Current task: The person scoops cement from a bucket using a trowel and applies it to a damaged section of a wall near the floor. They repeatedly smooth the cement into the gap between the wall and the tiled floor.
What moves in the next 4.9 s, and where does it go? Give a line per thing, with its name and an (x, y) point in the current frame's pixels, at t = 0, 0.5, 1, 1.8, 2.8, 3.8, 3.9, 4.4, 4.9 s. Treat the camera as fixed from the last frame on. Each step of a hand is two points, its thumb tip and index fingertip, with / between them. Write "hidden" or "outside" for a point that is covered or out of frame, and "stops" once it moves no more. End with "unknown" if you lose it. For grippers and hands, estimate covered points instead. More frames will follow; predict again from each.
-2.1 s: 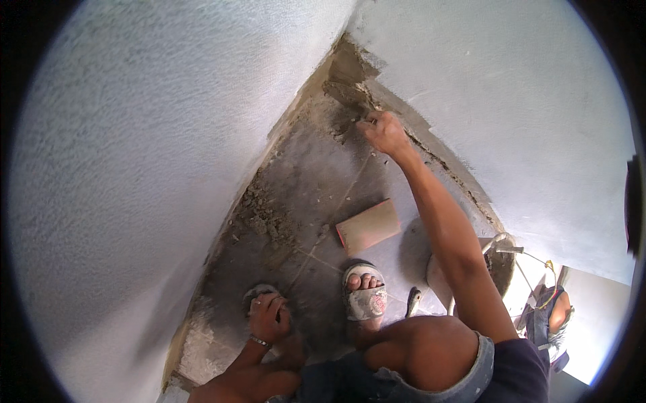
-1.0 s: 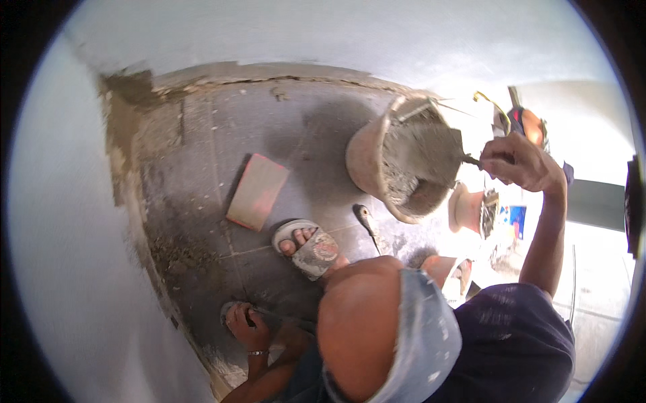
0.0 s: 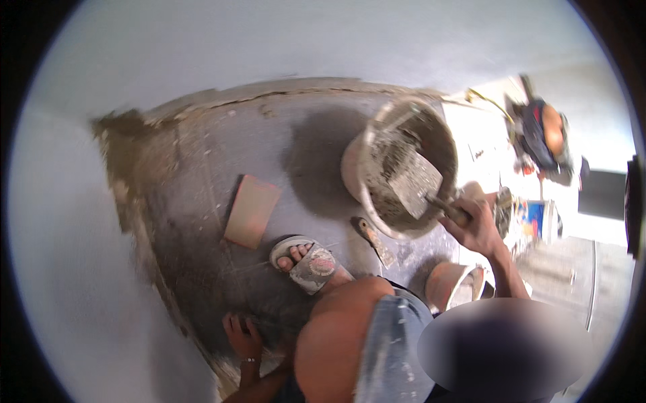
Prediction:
trowel with wooden handle: (424, 191) (238, 238) (188, 115) (187, 132) (190, 116) (211, 80) (212, 82) (190, 111) (198, 120)
rectangular orange-edged sponge float: (252, 211) (252, 211) (252, 211) (252, 211) (252, 211) (250, 231) (249, 237) (252, 282) (248, 285)
left hand: (246, 321)/(242, 316) (255, 316)/(251, 313) (256, 315)/(252, 312) (255, 314)/(252, 310) (252, 314)/(250, 310) (267, 259)/(232, 238) (267, 264)/(231, 245) (276, 310)/(238, 300) (268, 311)/(233, 302)
right hand: (444, 222)/(451, 211) (276, 221)/(267, 213) (223, 110)/(230, 107) (204, 144)/(223, 139) (200, 129)/(213, 121) (225, 118)/(239, 105) (229, 118)/(244, 106) (205, 127)/(212, 111) (212, 134)/(220, 119)

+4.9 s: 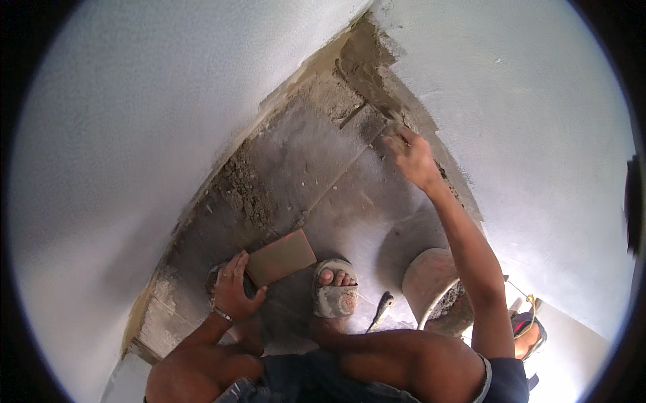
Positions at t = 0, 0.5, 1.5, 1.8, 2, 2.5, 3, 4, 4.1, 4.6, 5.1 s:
trowel with wooden handle: (389, 116) (409, 86) (393, 77) (399, 82) (311, 134) (314, 104) (311, 97) (270, 167) (286, 149) (315, 98) (323, 85)
right hand: (389, 139)/(399, 134) (396, 120)/(402, 118) (391, 99)/(397, 102) (390, 116)/(383, 117) (319, 145)/(301, 151) (309, 106)/(298, 113) (311, 100)/(298, 112) (273, 167)/(266, 184) (285, 155)/(278, 171) (311, 100)/(303, 110) (320, 86)/(311, 100)

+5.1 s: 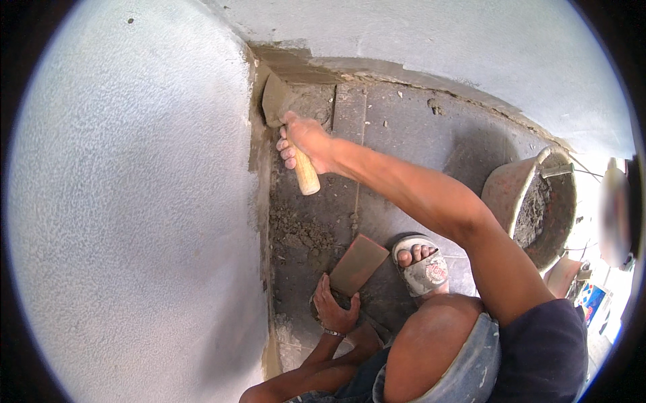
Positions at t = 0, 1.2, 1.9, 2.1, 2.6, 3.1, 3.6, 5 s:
trowel with wooden handle: (283, 116) (541, 201) (530, 230) (443, 182) (331, 160) (309, 171) (280, 135) (290, 135)
left hand: (358, 293)/(325, 275) (344, 291)/(317, 272) (345, 292)/(317, 273) (350, 289)/(323, 268) stops
right hand: (281, 118)/(284, 135) (544, 230)/(548, 232) (537, 268)/(528, 274) (469, 221)/(450, 224) (317, 178)/(322, 174) (313, 162)/(312, 186) (279, 138)/(278, 155) (293, 138)/(295, 158)

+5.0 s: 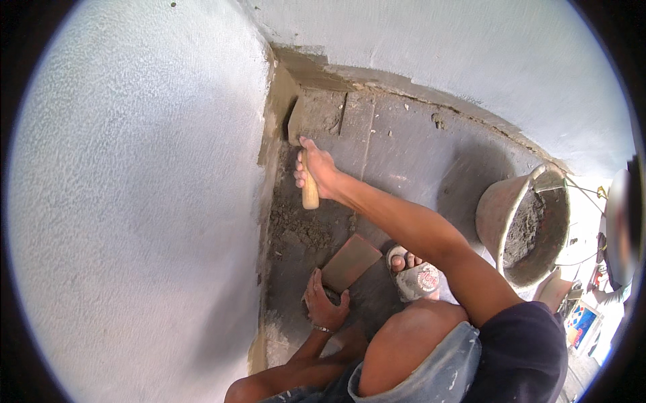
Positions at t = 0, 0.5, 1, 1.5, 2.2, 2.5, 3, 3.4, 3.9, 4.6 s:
trowel with wooden handle: (299, 136) (293, 141) (290, 120) (281, 128) (259, 135) (281, 141) (354, 93) (335, 74) (347, 54) (559, 222)
rectangular orange-edged sponge float: (349, 263) (350, 263) (351, 263) (350, 264) (348, 264) (353, 262) (354, 261) (352, 261) (350, 262) (336, 247)
left hand: (346, 292)/(318, 271) (346, 292)/(318, 271) (346, 292)/(319, 270) (347, 294)/(318, 272) (346, 295)/(315, 273) (349, 291)/(320, 269) (351, 291)/(324, 268) (348, 291)/(323, 269) (347, 291)/(320, 268) (329, 265)/(299, 238)
right hand: (301, 139)/(301, 158) (300, 142)/(299, 165) (292, 125)/(293, 143) (286, 134)/(285, 159) (264, 143)/(270, 170) (321, 161)/(314, 181) (368, 114)/(377, 108) (352, 95)/(361, 85) (375, 85)/(387, 78) (565, 260)/(570, 254)

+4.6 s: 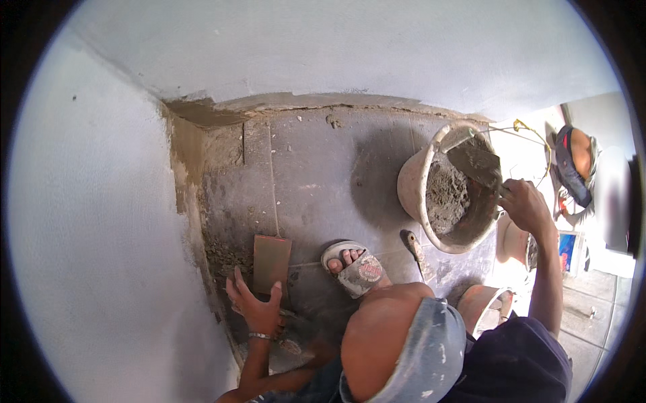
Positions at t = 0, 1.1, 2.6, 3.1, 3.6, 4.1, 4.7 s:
trowel with wooden handle: (485, 171) (468, 181) (328, 343) (464, 166) (419, 95) (350, 124) (352, 181)
cement bucket with yellow-wrapped wire handle: (450, 187) (450, 187) (313, 190) (305, 195) (302, 206) (304, 253) (294, 255)
left hand: (272, 287)/(236, 271) (345, 140)/(332, 124) (191, 152)/(220, 167) (244, 164)/(232, 135) (261, 181)/(244, 182) (279, 308)/(260, 298) (269, 296)/(254, 299)
right hand: (504, 204)/(508, 196) (480, 203)/(483, 195) (375, 312)/(365, 286) (487, 175)/(490, 154) (440, 114)/(454, 108) (404, 124)/(390, 120) (410, 180)/(394, 165)

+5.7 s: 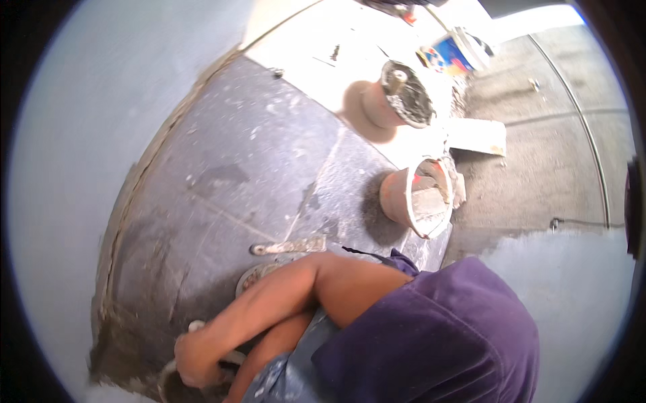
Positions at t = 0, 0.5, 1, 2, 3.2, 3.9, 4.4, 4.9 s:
trowel with wooden handle: (199, 361) (214, 378) (177, 327) (141, 295) (140, 250) (152, 238) (140, 207) (173, 163)
cement bucket with yellow-wrapped wire handle: (197, 383) (223, 383) (233, 387) (235, 387) stops
left hand: outside/(193, 400) outside outside outside stops
right hand: (227, 373)/(215, 366) (228, 357)/(223, 355) (192, 295)/(173, 302) (148, 289)/(157, 290) (141, 241)/(152, 244) (149, 219)/(169, 219) (158, 205)/(152, 196) (199, 166)/(190, 159)

